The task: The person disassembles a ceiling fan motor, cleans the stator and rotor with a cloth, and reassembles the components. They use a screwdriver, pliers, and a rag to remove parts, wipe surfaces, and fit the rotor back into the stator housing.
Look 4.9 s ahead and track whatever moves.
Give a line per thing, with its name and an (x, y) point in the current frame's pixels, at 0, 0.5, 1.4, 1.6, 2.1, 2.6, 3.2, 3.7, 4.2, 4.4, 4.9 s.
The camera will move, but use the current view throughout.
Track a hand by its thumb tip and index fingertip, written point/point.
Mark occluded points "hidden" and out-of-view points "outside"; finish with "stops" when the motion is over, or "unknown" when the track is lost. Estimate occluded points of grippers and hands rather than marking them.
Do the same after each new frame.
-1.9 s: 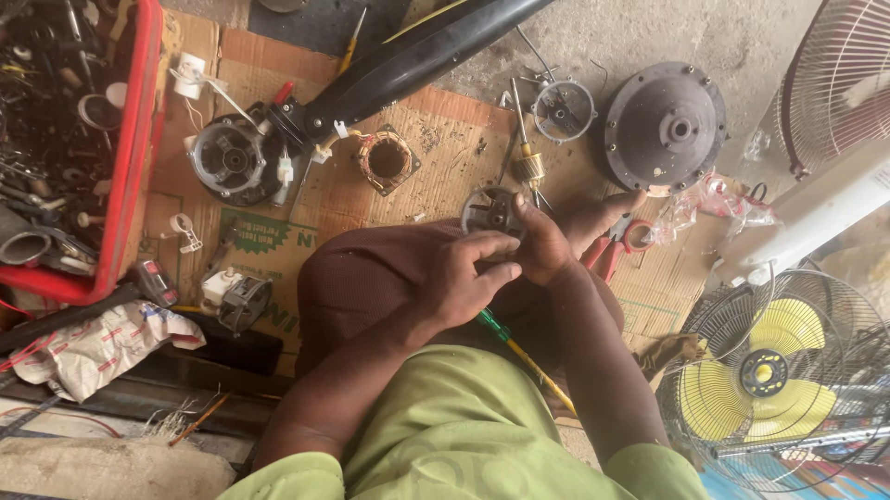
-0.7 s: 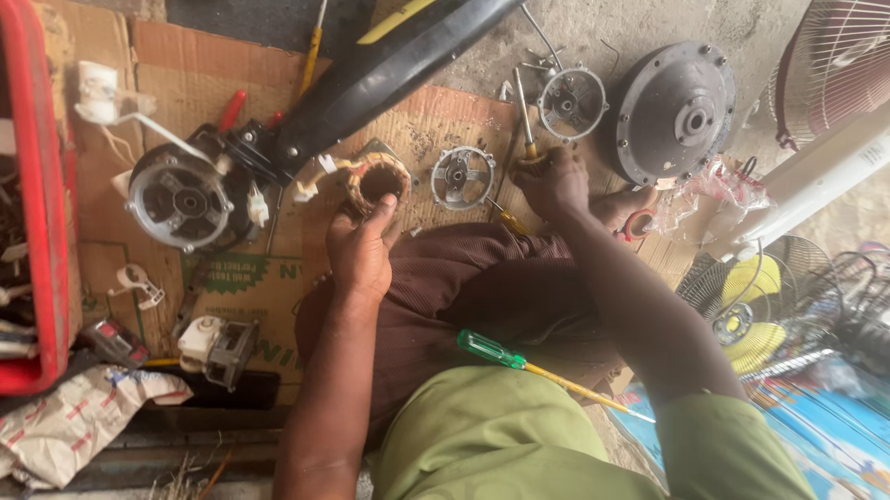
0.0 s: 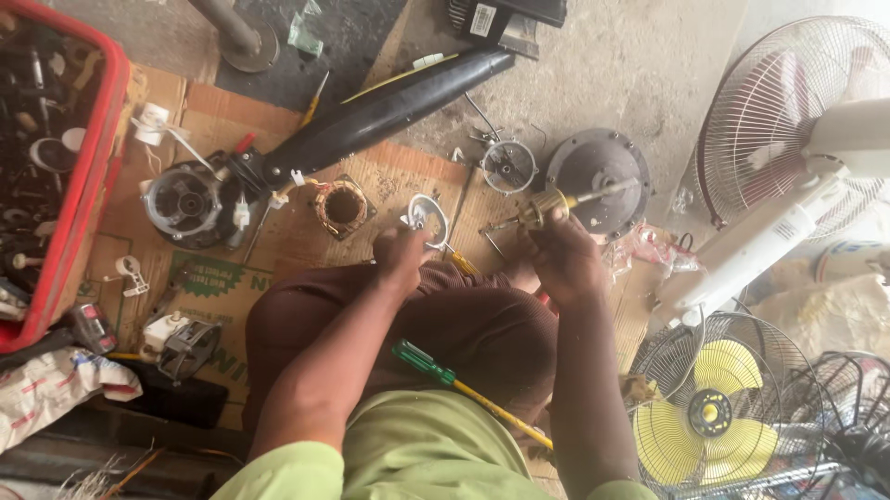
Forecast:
silver motor end cover with cross bracket: (426, 222) (424, 228) (441, 243) stops
rotor with steel shaft: (544, 211) (557, 228) (437, 261) (455, 256) (539, 281) (601, 290) (604, 297) (595, 292) (575, 277) (545, 262) (558, 249)
dirty brown rag: (637, 392) (637, 392) (586, 423) (584, 423) (606, 386) (631, 379) (565, 354) (559, 355) (582, 383) (631, 381) (653, 355)
left hand: (433, 217)/(425, 216) (438, 224)/(431, 214) (417, 231)/(437, 243) (438, 235)/(457, 223) (548, 262)/(548, 265) (626, 286)/(609, 280) (619, 292)/(600, 270) (627, 288)/(593, 265) (597, 264)/(576, 260) (576, 245)/(554, 250) (592, 285)/(556, 224)
right hand: (561, 213)/(549, 202) (566, 244)/(557, 217) (633, 399)/(632, 406) (607, 400)/(607, 401) (711, 401)/(708, 375) (720, 392)/(713, 339) (601, 324)/(581, 318) (581, 340)/(563, 333) (637, 384)/(624, 368) (747, 419)/(744, 408) (617, 298)/(594, 253)

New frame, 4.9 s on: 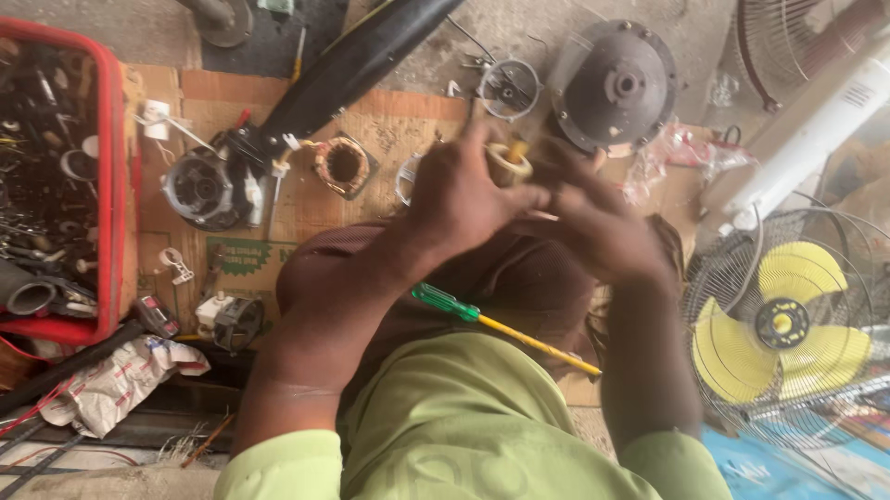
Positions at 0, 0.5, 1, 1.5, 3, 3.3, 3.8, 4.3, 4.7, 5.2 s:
silver motor end cover with cross bracket: (413, 181) (413, 177) (391, 162) (413, 188) (420, 197) (418, 203) (413, 205) (418, 202) (424, 202) (426, 202)
rotor with steel shaft: (508, 164) (506, 162) (499, 162) (503, 179) (421, 197) (446, 188) (405, 187) (420, 186) (432, 186) (435, 184)
left hand: (544, 192)/(503, 140) (421, 179)/(383, 175) (398, 180)/(386, 169) (414, 219)/(412, 196) (386, 176)/(417, 175) (394, 190)/(416, 172) (374, 185)/(418, 176) (389, 189)/(419, 178) (406, 191)/(422, 180) (408, 190)/(427, 177)
right hand: (569, 201)/(551, 162) (536, 139)/(548, 140) (520, 143)/(503, 146) (498, 194)/(514, 160) (432, 214)/(429, 173) (444, 191)/(430, 172) (462, 116)/(455, 99) (470, 111)/(466, 104) (483, 118)/(483, 110) (460, 158)/(455, 143)

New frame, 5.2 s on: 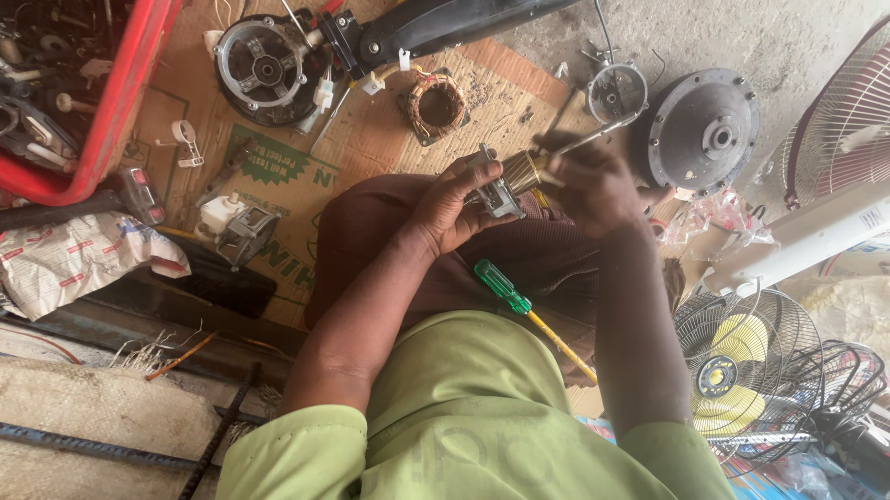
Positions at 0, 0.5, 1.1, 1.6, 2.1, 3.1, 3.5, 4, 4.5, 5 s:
silver motor end cover with cross bracket: (494, 185) (491, 191) (496, 192) (493, 197) (494, 201) (459, 150) (480, 167) (539, 149) (578, 135) (565, 136)
copper-wound stator with wire leads: (437, 107) (437, 107) (437, 107) (437, 107) (437, 107) (437, 107) (437, 107) (430, 107) (487, 141) (486, 146)
rotor with steel shaft: (519, 172) (517, 181) (518, 182) (517, 188) (523, 194) (587, 149) (610, 136) stops
left hand: (492, 169)/(502, 159) (500, 183)/(492, 157) (487, 168)/(504, 164) (486, 174)/(505, 165) (487, 175)/(510, 177) (490, 180)/(442, 115) (495, 195)/(467, 137) (429, 102)/(403, 93) (480, 143)/(465, 124) (436, 116)/(407, 89)
right hand: (558, 156)/(551, 136) (533, 170)/(532, 178) (598, 152)/(586, 130) (589, 151)/(589, 140) (518, 216)/(525, 173) (583, 125)/(574, 141) (504, 192)/(497, 149) (545, 175)/(553, 141) (578, 160)/(585, 137) (567, 159)/(576, 139)

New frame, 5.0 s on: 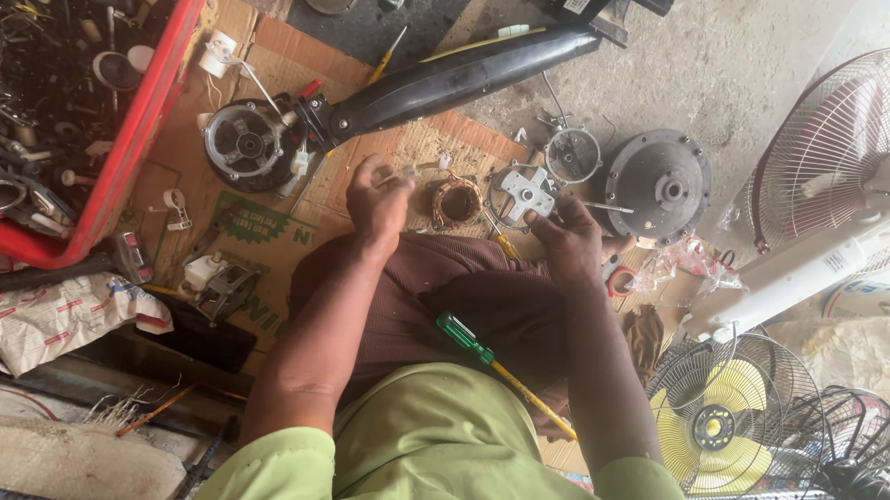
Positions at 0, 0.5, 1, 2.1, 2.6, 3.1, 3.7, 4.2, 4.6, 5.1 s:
silver motor end cover with cross bracket: (526, 194) (512, 217) hidden hidden hidden (518, 226) stops
left hand: (409, 178)/(383, 155) (448, 156)/(437, 152) (438, 167)/(429, 146) (443, 167)/(441, 161) (452, 157)/(451, 156) (391, 188)/(384, 172) (437, 136)/(425, 134) (451, 130)/(442, 121) (449, 179)/(438, 181) (450, 171)/(446, 174)
right hand: (532, 215)/(540, 196) (514, 229)/(532, 207) (463, 185)/(459, 169) (454, 174)/(446, 163) (457, 156)/(462, 140) (490, 175)/(490, 163) (433, 219)/(471, 174) (432, 221)/(450, 180) (461, 208)/(474, 178) (461, 214)/(474, 185)

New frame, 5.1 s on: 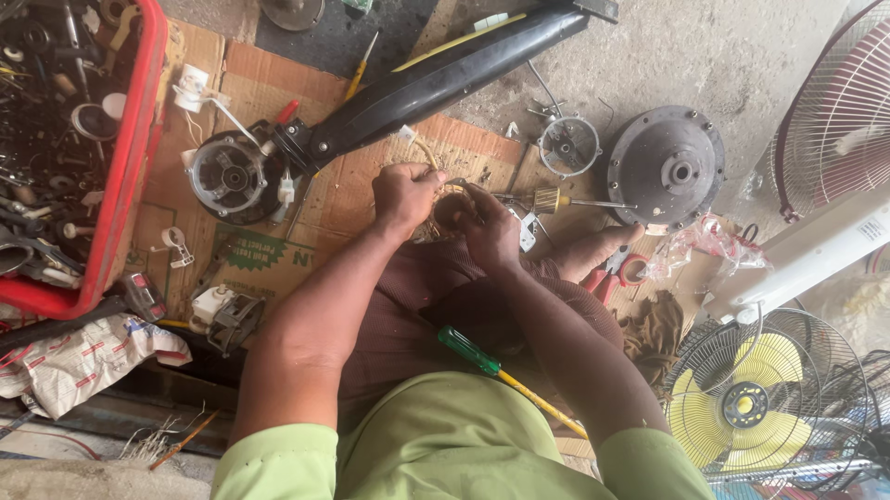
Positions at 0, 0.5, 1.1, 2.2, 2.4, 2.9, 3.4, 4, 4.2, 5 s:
silver motor end cover with cross bracket: (524, 229) (524, 229) (524, 229) (524, 229) (511, 230) (512, 226) (509, 209) (458, 213) (453, 213) (431, 132)
left hand: (443, 174)/(439, 177) (443, 169)/(437, 167) (447, 174)/(450, 166) (450, 169)/(450, 171) (454, 171)/(450, 169) (427, 190)/(411, 175) (488, 228)/(478, 201) (418, 192)/(432, 179) (413, 187)/(429, 174) (395, 186)/(398, 175)
right hand: (459, 216)/(470, 184) (459, 213)/(468, 183) (444, 160)/(443, 148) (491, 173)/(495, 152) (508, 234)/(532, 198) (497, 247)/(526, 202) (539, 218)/(533, 206) (526, 222)/(532, 183) (495, 222)/(496, 177) (475, 137)/(485, 102)

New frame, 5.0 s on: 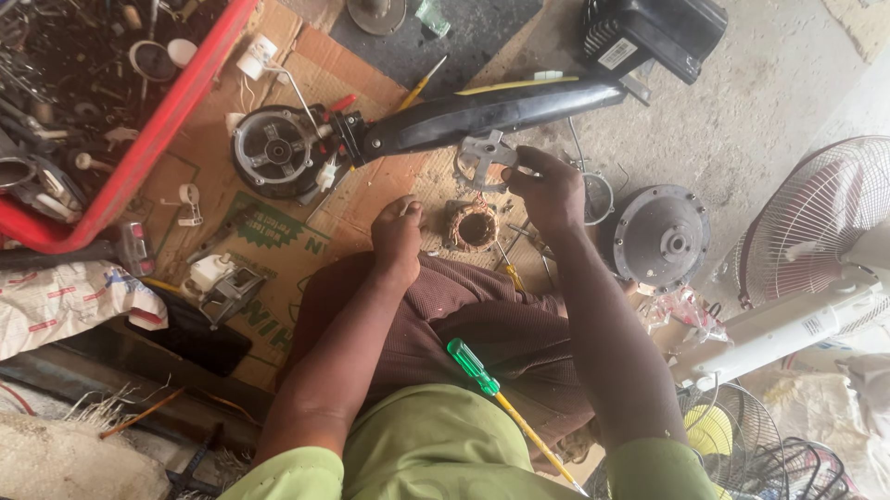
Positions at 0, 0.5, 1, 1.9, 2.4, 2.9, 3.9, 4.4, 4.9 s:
silver motor end cover with cross bracket: (485, 161) (488, 172) (485, 202) (480, 198) (469, 183) (473, 188) (482, 222) stops
left hand: (417, 201)/(421, 192) (446, 213)/(449, 200) (453, 197)/(444, 178) (462, 235)/(460, 214) (460, 251)/(434, 204) (471, 225)/(457, 210) (448, 240)/(444, 232) (462, 252)/(466, 251) (485, 258)/(441, 200)
right hand: (508, 174)/(521, 147) (511, 182)/(523, 168) (508, 212)/(516, 195) (503, 212)/(510, 184) (494, 197)/(499, 162) (499, 205)/(504, 174) (500, 239)/(507, 212) (502, 235)/(504, 205) (512, 238)/(517, 213)

